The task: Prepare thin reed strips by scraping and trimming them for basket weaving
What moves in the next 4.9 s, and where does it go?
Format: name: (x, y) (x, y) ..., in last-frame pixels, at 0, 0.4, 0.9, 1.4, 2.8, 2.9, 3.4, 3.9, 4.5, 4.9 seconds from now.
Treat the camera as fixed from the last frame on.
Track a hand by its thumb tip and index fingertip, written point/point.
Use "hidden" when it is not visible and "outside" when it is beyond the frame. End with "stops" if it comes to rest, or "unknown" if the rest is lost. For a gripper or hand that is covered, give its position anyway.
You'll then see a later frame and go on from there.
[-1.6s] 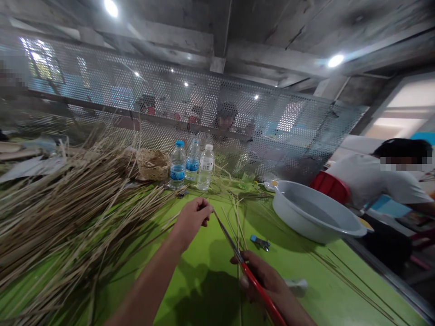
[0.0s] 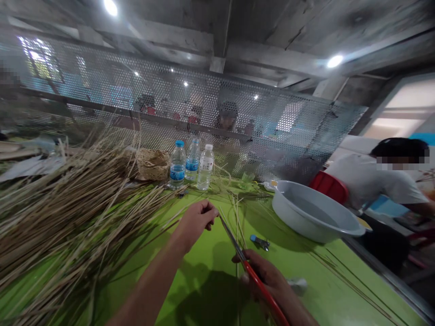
red and yellow scissors: (248, 269) (247, 268) (249, 269) (247, 269) (250, 266) (248, 264) (246, 262) (239, 244) (233, 252) (233, 254)
thin reed strip: (237, 274) (237, 273) (237, 275) (237, 274) (238, 268) (237, 266) (236, 261) (237, 258) (224, 255) (212, 257)
left hand: (219, 211)/(215, 217) (220, 213)/(216, 218) (220, 210)/(216, 215) (220, 213)/(215, 217) (228, 222)/(226, 225) (226, 224)/(226, 227) (226, 223)/(226, 226) (218, 209)/(217, 213) (214, 220)/(212, 225) (213, 224)/(212, 228)
right hand: (237, 274)/(234, 264) (238, 272)/(233, 263) (237, 273)/(233, 262) (238, 273)/(234, 263) (239, 267)/(236, 259) (238, 268)/(236, 258) (237, 263)/(236, 255) (227, 243)/(228, 243) (223, 255)/(224, 247) (222, 260)/(224, 250)

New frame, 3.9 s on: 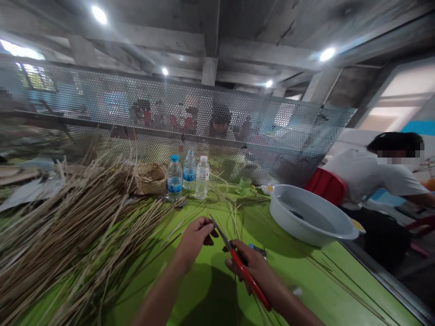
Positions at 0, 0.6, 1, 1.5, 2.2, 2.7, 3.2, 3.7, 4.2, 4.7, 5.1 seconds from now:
red and yellow scissors: (237, 260) (232, 267) (232, 269) (234, 270) (240, 262) (243, 261) (244, 263) (243, 260) (237, 269) (238, 273) (261, 289)
thin reed strip: (235, 275) (223, 271) (212, 275) (211, 280) (198, 279) (193, 279) (193, 281) (196, 277) (204, 278) (208, 279) (184, 278)
left hand: (215, 226)/(215, 230) (213, 236)/(211, 241) (212, 240)/(210, 244) (214, 241)/(212, 245) (207, 232)/(205, 238) (205, 229)/(203, 234) (202, 227)/(200, 232) (203, 224)/(201, 230) (216, 232)/(215, 235) (219, 233)/(217, 234) (176, 205)/(176, 206)
right hand: (225, 260)/(227, 258) (222, 272)/(224, 262) (222, 276)/(223, 264) (223, 272)/(226, 268) (229, 260)/(228, 262) (231, 259)/(229, 261) (234, 259)/(229, 261) (238, 260)/(228, 259) (241, 264)/(219, 278) (245, 269)/(220, 287) (284, 308)/(249, 305)

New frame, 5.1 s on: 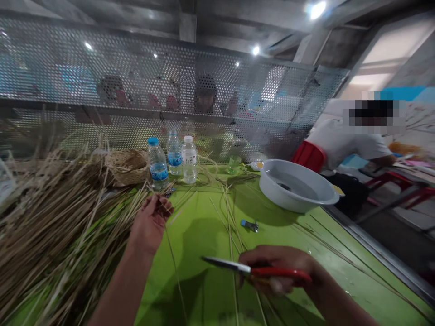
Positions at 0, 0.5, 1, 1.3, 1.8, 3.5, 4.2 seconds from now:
red and yellow scissors: (256, 271) (294, 212) (271, 216) (271, 214) hidden hidden (247, 206)
thin reed strip: (175, 270) (192, 296) (233, 257) (234, 256) hidden hidden hidden
thin reed strip: hidden hidden hidden hidden (151, 232) (205, 213) (226, 245)
left hand: (159, 196)/(159, 197) (162, 195)/(163, 196) (230, 198)/(232, 194) (210, 212)/(208, 198) (160, 231)/(161, 237) (208, 218)/(211, 221) (233, 245)/(232, 252)
right hand: (280, 290)/(243, 285) (306, 204)/(272, 213) (274, 210)/(256, 211) (273, 208)/(256, 208) unknown

